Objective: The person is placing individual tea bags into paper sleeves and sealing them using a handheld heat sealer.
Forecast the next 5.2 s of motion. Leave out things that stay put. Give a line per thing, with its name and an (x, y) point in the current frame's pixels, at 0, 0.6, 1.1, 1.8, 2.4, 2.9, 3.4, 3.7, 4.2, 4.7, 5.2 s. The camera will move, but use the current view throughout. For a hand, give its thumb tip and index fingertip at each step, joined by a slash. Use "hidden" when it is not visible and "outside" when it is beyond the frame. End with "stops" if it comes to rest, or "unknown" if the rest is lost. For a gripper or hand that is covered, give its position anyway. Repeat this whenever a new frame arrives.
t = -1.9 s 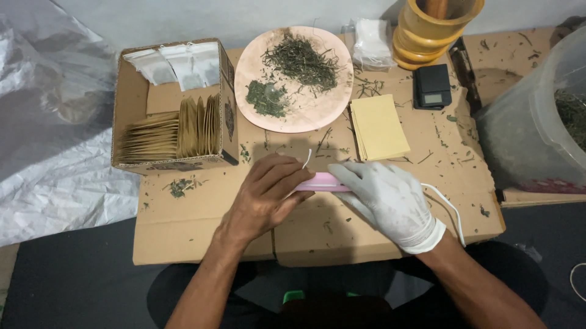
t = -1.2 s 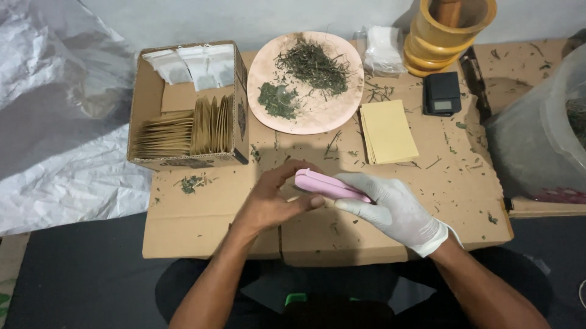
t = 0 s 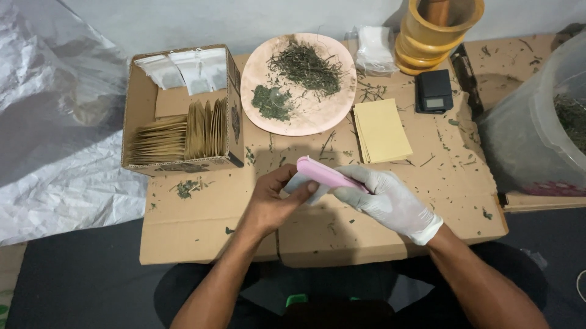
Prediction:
left hand: (317, 188)/(312, 186) (316, 185)/(313, 185) (319, 189)/(315, 188) (322, 190)/(317, 187) (321, 194)/(319, 182) (315, 188)/(316, 181) (323, 190)/(319, 182) (321, 189)/(318, 183) (321, 194)/(319, 177) (325, 195)/(324, 181) (323, 197)/(323, 185)

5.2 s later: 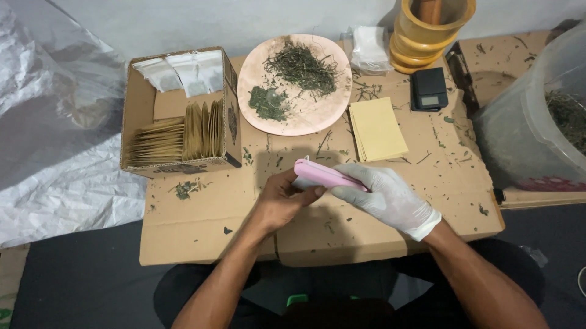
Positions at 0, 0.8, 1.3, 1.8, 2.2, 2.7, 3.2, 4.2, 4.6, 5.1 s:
left hand: (321, 194)/(321, 182) (318, 194)/(318, 181) (322, 196)/(321, 182) (324, 194)/(323, 182) (324, 195)/(322, 179) (321, 193)/(321, 175) (318, 185)/(314, 195) (320, 191)/(319, 188) stops

